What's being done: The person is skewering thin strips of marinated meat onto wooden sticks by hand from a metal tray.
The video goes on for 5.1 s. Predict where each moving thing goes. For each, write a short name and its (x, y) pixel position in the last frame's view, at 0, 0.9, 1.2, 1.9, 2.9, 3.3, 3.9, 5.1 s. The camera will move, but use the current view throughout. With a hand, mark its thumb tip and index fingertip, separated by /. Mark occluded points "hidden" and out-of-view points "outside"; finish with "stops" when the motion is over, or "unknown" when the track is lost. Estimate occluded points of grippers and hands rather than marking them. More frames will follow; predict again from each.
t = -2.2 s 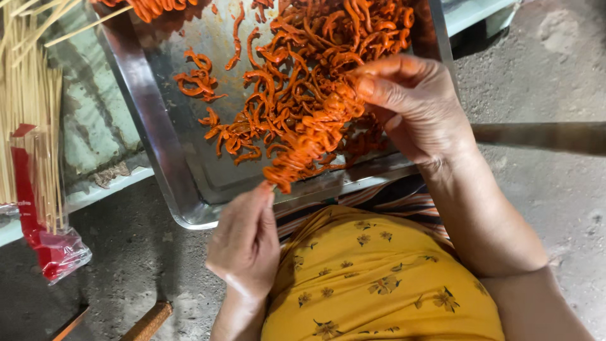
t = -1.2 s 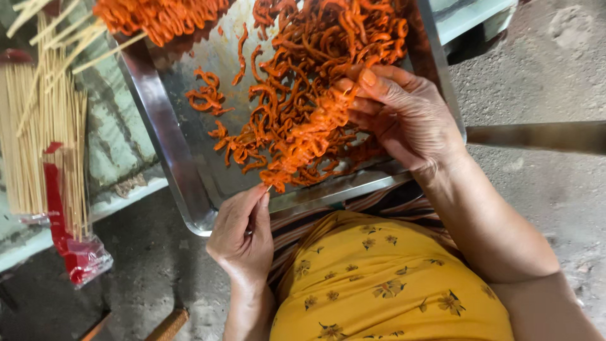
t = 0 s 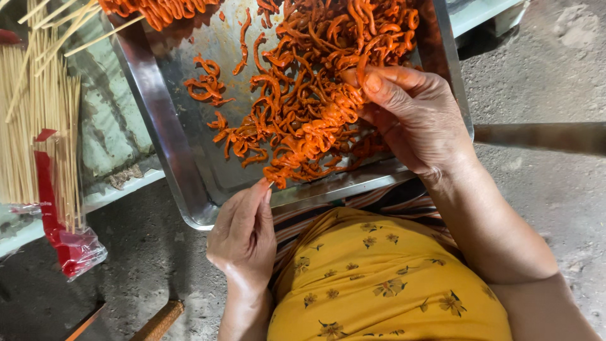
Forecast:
wooden skewer packed with orange meat: (312, 135) (310, 138) (309, 141) (312, 137) (308, 128) (314, 124) (190, 52) (187, 9)
left hand: (271, 192)/(262, 184) (263, 196)/(255, 190) (261, 198)/(253, 190) (266, 195)/(258, 188) (264, 189)/(257, 184) (268, 184)/(262, 179) (155, 110)/(148, 100) (169, 145)/(158, 132)
right hand: (378, 82)/(369, 73) (381, 64)/(363, 45) (367, 84)/(358, 69) (380, 85)/(376, 72) (363, 103)/(350, 88) (367, 97)/(362, 99) (363, 146)/(345, 128) (354, 143)/(351, 130)

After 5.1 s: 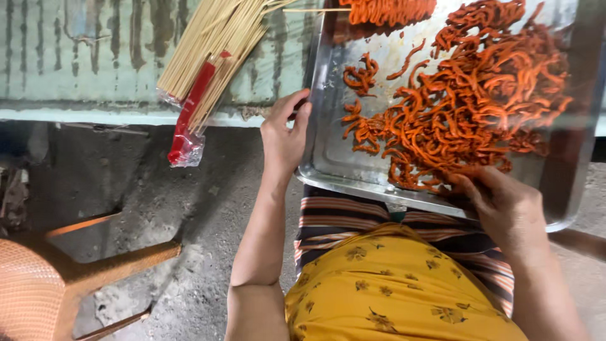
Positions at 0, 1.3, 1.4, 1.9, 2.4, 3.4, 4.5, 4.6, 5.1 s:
thin wooden skewer: hidden hidden hidden outside (393, 90) (401, 153) (416, 163) stops
orange marinated meat strip: hidden hidden (455, 169) (465, 148) (486, 134) (471, 157) (485, 148) (484, 149) (479, 157)
left hand: (306, 105)/(305, 90) (225, 40)/(222, 39) (223, 36)/(218, 34) outside (377, 111)/(383, 103) (411, 148)/(422, 137) (419, 164)/(435, 153) (420, 165)/(436, 154) (417, 168)/(430, 157)
right hand: (461, 180)/(463, 168) (458, 173)/(455, 159) (463, 171)/(454, 163) (477, 147)/(460, 135) (504, 132)/(478, 127) (481, 150)/(472, 143) (504, 143)/(492, 134) (502, 143)/(490, 134) (497, 151)/(483, 144)

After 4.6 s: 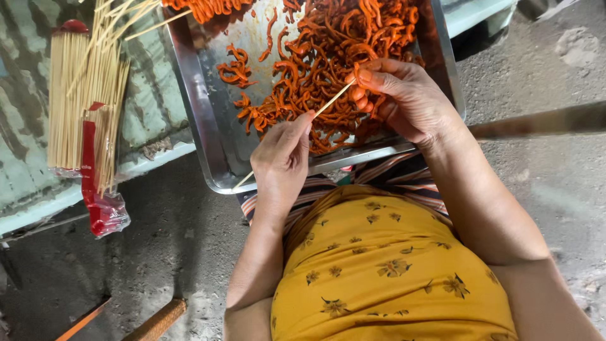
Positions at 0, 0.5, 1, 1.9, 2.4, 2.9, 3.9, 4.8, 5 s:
thin wooden skewer: (301, 128) (301, 130) (305, 130) (295, 129) (296, 130) (292, 132) stops
orange marinated meat strip: (359, 85) (359, 95) (351, 96) (358, 75) (355, 80) (356, 86) (354, 86) stops
right hand: (368, 73)/(359, 69) (369, 82)/(359, 81) (356, 91)/(351, 89) (389, 65)/(393, 57) (376, 74)/(374, 65) (373, 78)/(370, 66) (371, 76)/(366, 64) (368, 84)/(371, 70) (368, 80)/(368, 68)

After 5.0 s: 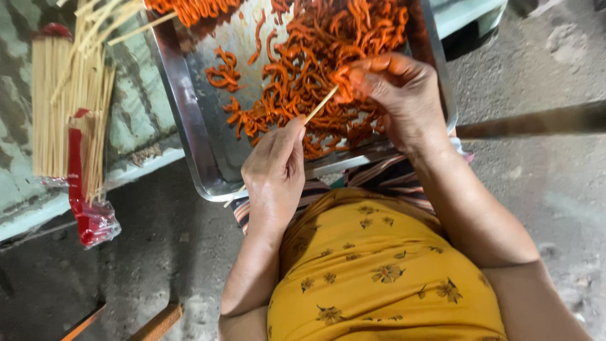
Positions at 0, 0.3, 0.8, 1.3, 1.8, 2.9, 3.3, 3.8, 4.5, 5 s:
thin wooden skewer: (289, 138) (290, 138) (290, 142) (292, 144) (295, 145) (289, 145) (290, 144) (286, 150) (307, 129) (265, 118)
orange marinated meat strip: (344, 85) (346, 88) (348, 96) (335, 98) (336, 97) (332, 95) (336, 97) (334, 106) (326, 113) (271, 110)
left hand: (299, 133)/(298, 118) (299, 136)/(299, 121) (300, 138)/(300, 122) (301, 137)/(299, 124) (302, 139)/(300, 127) (300, 137)/(298, 124) (299, 140)/(297, 126) (301, 139)/(298, 128) (302, 143)/(299, 131) (262, 131)/(256, 122)
right hand: (362, 81)/(362, 69) (368, 79)/(362, 71) (363, 88)/(363, 79) (371, 86)/(366, 67) (363, 84)/(360, 66) (350, 94)/(352, 78) (361, 88)/(358, 79) (352, 95)/(339, 81) (333, 106)/(324, 102) (350, 74)/(344, 62)

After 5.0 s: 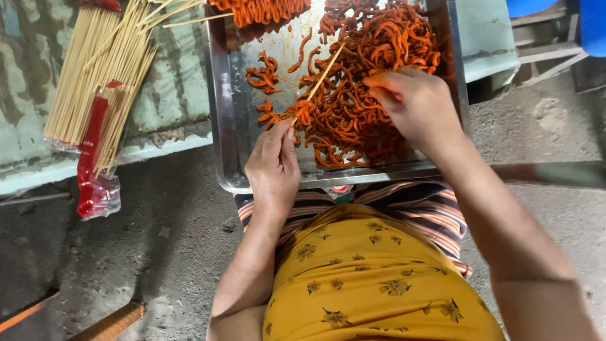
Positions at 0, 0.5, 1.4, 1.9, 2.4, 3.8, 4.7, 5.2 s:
thin wooden skewer: (294, 119) (289, 114) (293, 117) (295, 117) (311, 131) (326, 146) (319, 151) (320, 150)
orange marinated meat strip: (302, 113) (295, 111) (293, 118) (297, 116) (315, 128) (334, 143) (329, 147) (327, 147)
orange marinated meat strip: hidden (344, 78) (412, 173) (453, 130) (420, 102) (394, 97) (389, 104) (390, 106)
left hand: (289, 132)/(285, 122) (282, 129)/(277, 120) (282, 134)/(279, 125) (286, 134)/(283, 125) (300, 144)/(296, 135) (317, 156)/(317, 145) (308, 161)/(311, 149) (309, 160)/(311, 147)
right hand: (376, 93)/(372, 81) (338, 77)/(337, 70) (432, 185)/(420, 172) (454, 138)/(448, 118) (419, 108)/(417, 92) (407, 90)/(398, 77) (403, 98)/(402, 89) (404, 101)/(403, 91)

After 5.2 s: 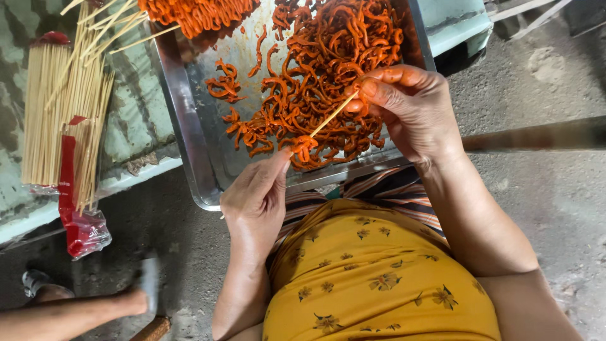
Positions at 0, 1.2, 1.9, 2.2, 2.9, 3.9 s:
orange marinated meat strip: (362, 96) (358, 87) (355, 93) (354, 96) (353, 96) (352, 103)
right hand: (375, 88)/(373, 78) (391, 73)/(394, 64) (377, 80)/(379, 67) (379, 81)/(373, 69) (375, 76)/(372, 74) (364, 91)/(359, 83)

